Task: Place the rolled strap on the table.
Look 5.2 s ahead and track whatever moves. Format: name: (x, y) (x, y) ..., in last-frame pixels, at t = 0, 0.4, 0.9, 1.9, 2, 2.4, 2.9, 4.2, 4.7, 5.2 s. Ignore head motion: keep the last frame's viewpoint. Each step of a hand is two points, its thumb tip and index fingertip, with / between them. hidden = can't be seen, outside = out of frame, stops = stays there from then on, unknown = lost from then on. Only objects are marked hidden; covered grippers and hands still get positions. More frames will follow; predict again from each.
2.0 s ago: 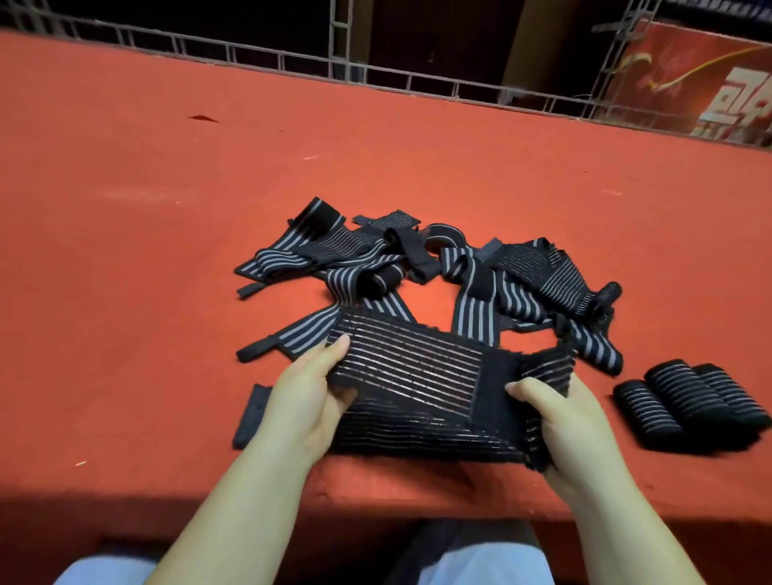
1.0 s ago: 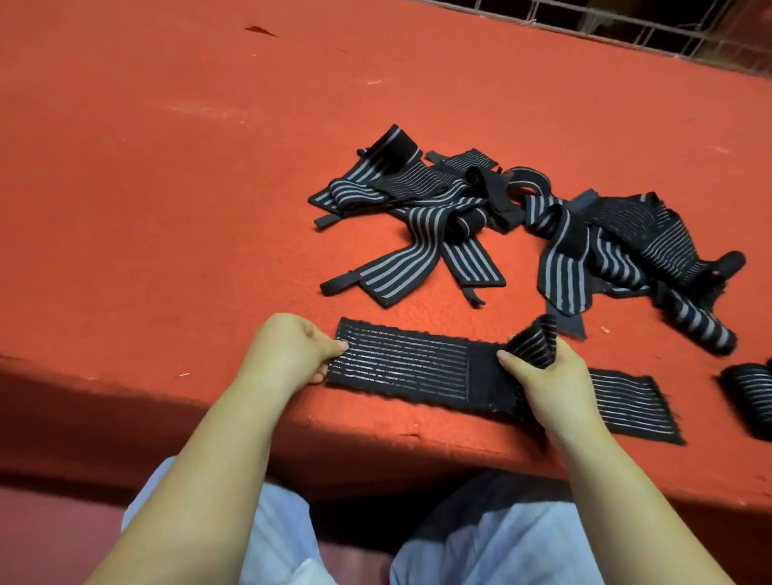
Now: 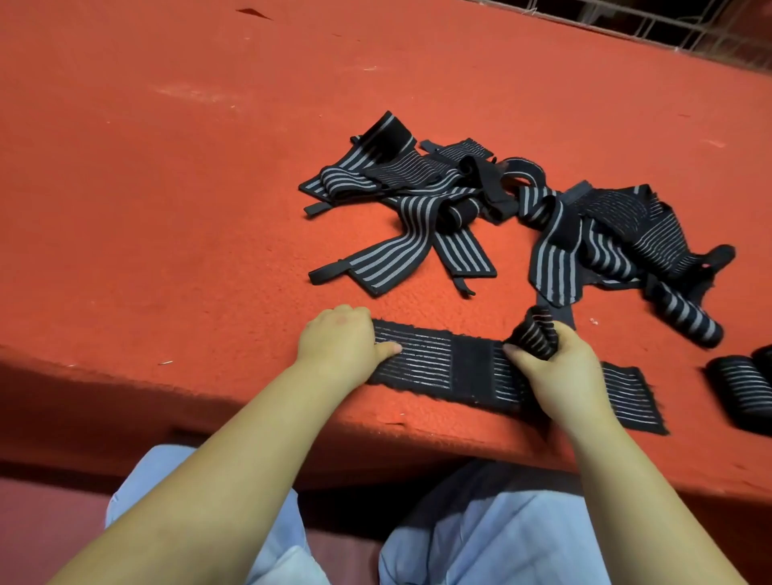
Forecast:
black pinstriped elastic strap: (458, 367) (473, 369) (446, 360) (478, 364) (524, 329) (724, 154) (733, 145) outside outside outside
left hand: (399, 337)/(362, 328) (396, 339)/(363, 333) (555, 380)/(534, 359) (453, 276)/(432, 277) (523, 219)/(501, 215) outside outside outside outside outside
right hand: (503, 343)/(516, 333) (594, 363)/(606, 366) (642, 377)/(672, 362) (453, 278)/(462, 232) (520, 204)/(536, 171) outside outside outside outside outside

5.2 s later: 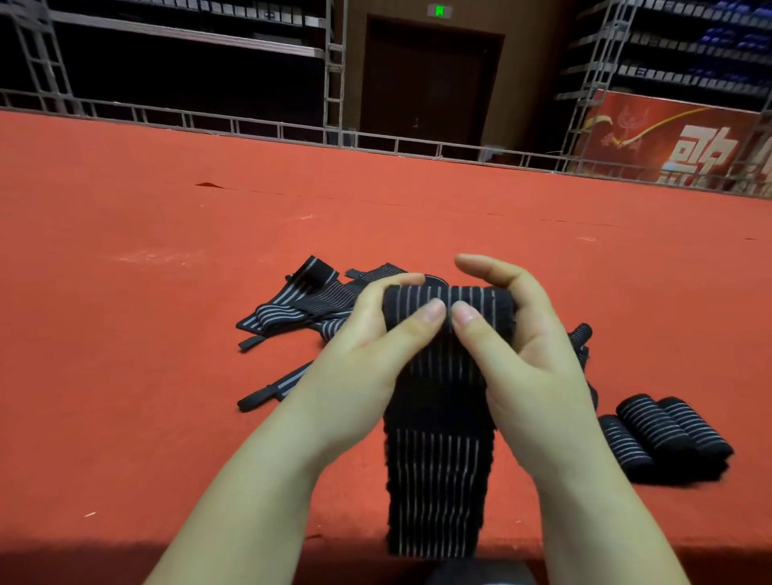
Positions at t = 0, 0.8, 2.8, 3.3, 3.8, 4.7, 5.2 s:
black pinstriped elastic strap: (440, 386) (423, 380) (405, 391) (378, 400) (386, 403) (392, 393) (397, 380)
left hand: (443, 303)/(450, 270) (419, 295)/(422, 318) (411, 362)/(406, 339) unknown
right hand: (456, 315)/(449, 267) (433, 329)/(430, 299) (408, 331)/(379, 352) (379, 352)/(391, 367) (414, 320)/(398, 348) (415, 331)/(393, 360) (408, 332)/(417, 377)

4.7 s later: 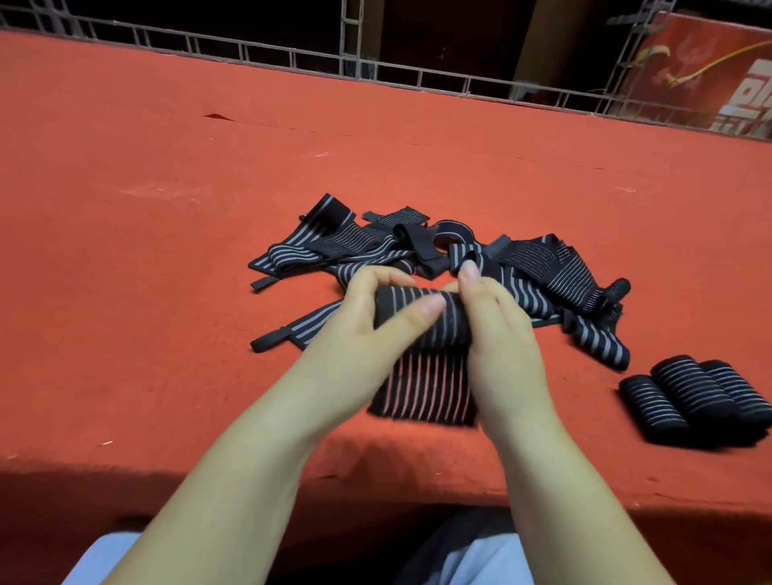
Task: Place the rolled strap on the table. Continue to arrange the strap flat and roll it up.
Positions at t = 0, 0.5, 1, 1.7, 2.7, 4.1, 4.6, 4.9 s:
black pinstriped elastic strap: (425, 341) (434, 326) (433, 338) (439, 351) (625, 364) (611, 395) stops
black pinstriped strap with gray velcro end: (421, 246) (421, 246) (421, 246) (421, 246) (421, 246) (421, 246) (425, 237) (430, 230)
left hand: (443, 296)/(425, 281) (459, 303)/(416, 309) (447, 300)/(430, 315) (454, 359)/(442, 332) (631, 357)/(622, 367) (492, 308)/(479, 307) (444, 258)/(435, 248) (444, 248)/(432, 245)
right hand: (453, 271)/(424, 304) (448, 269)/(452, 325) (450, 278)/(443, 315) (439, 311)/(399, 317) (633, 356)/(630, 357) (499, 332)/(511, 327) (435, 273)/(432, 253) (434, 264)/(422, 256)

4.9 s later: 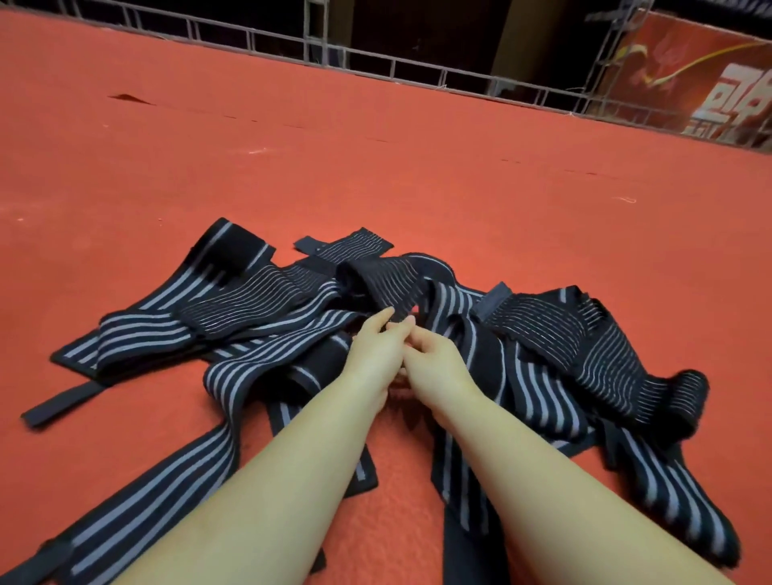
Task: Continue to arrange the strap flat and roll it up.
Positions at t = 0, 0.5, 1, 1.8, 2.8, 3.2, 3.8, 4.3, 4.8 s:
black pinstriped strap with gray velcro end: (386, 285) (498, 412) outside hidden hidden outside outside outside outside
left hand: (408, 314)/(392, 302) (443, 401)/(454, 370) outside unknown
right hand: (391, 345)/(369, 335) (444, 408)/(445, 378) outside unknown

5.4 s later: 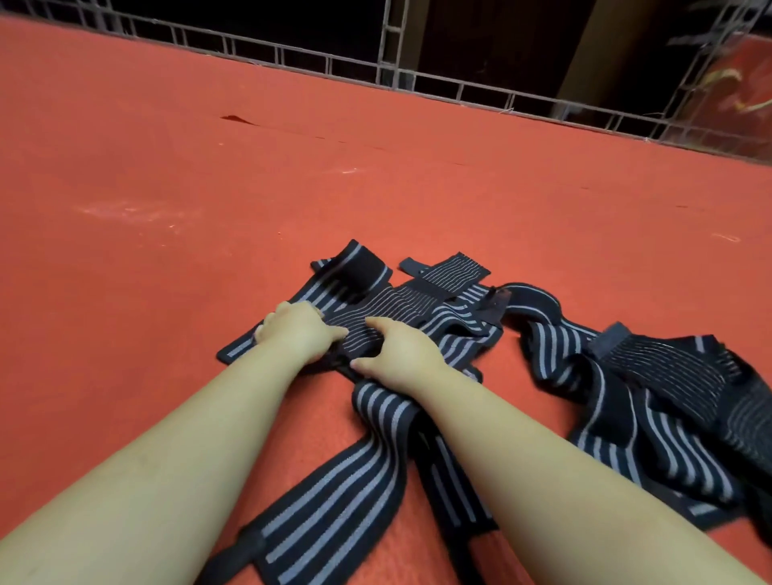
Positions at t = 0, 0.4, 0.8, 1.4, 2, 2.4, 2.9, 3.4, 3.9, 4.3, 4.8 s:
black pinstriped strap with black patch: (392, 306) (406, 284) (399, 319) (396, 305) (380, 300) (544, 223) (734, 583) hidden outside outside outside
left hand: (345, 327)/(318, 315) (365, 283)/(359, 302) (371, 302)/(385, 312) (309, 337)/(304, 305) (329, 341)/(339, 319) (357, 341)/(353, 317) (522, 493)/(572, 497) unknown
right hand: (353, 357)/(366, 313) (381, 308)/(390, 286) (415, 349)/(416, 310) (348, 331)/(353, 333) (391, 299)/(389, 310) (564, 244)/(542, 240) unknown

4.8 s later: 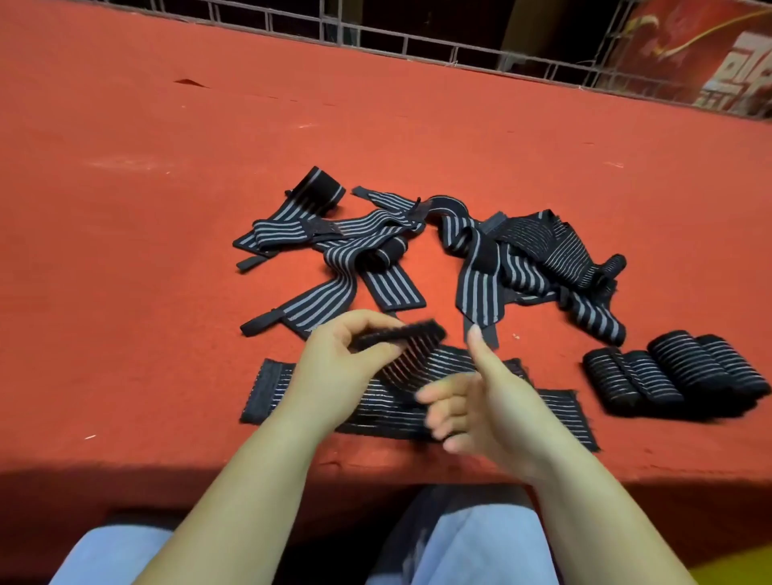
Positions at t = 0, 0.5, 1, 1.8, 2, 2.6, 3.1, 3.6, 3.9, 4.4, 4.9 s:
black pinstriped strap with black patch: (428, 364) (419, 337) (388, 376) (400, 387) (403, 404) (434, 409) (403, 413) (378, 478) (392, 438) (392, 456) (396, 444)
left hand: (407, 345)/(412, 334) (297, 315)/(338, 355) (270, 374)/(259, 381) (276, 380)/(256, 385) (272, 381)/(252, 385) (441, 398)/(428, 396) (279, 390)/(253, 388) (365, 359)/(370, 367) (393, 362)/(396, 373) (394, 376)/(396, 380) (389, 383)/(393, 369)
right hand: (464, 323)/(422, 398) (352, 349)/(354, 347) (318, 383)/(350, 438) (412, 370)/(417, 372) (471, 394)/(484, 409) (565, 416)/(612, 384) (412, 390)/(420, 381) (392, 433)/(410, 431) (407, 362)/(400, 369) (398, 380)/(395, 377) (416, 366)/(396, 374)

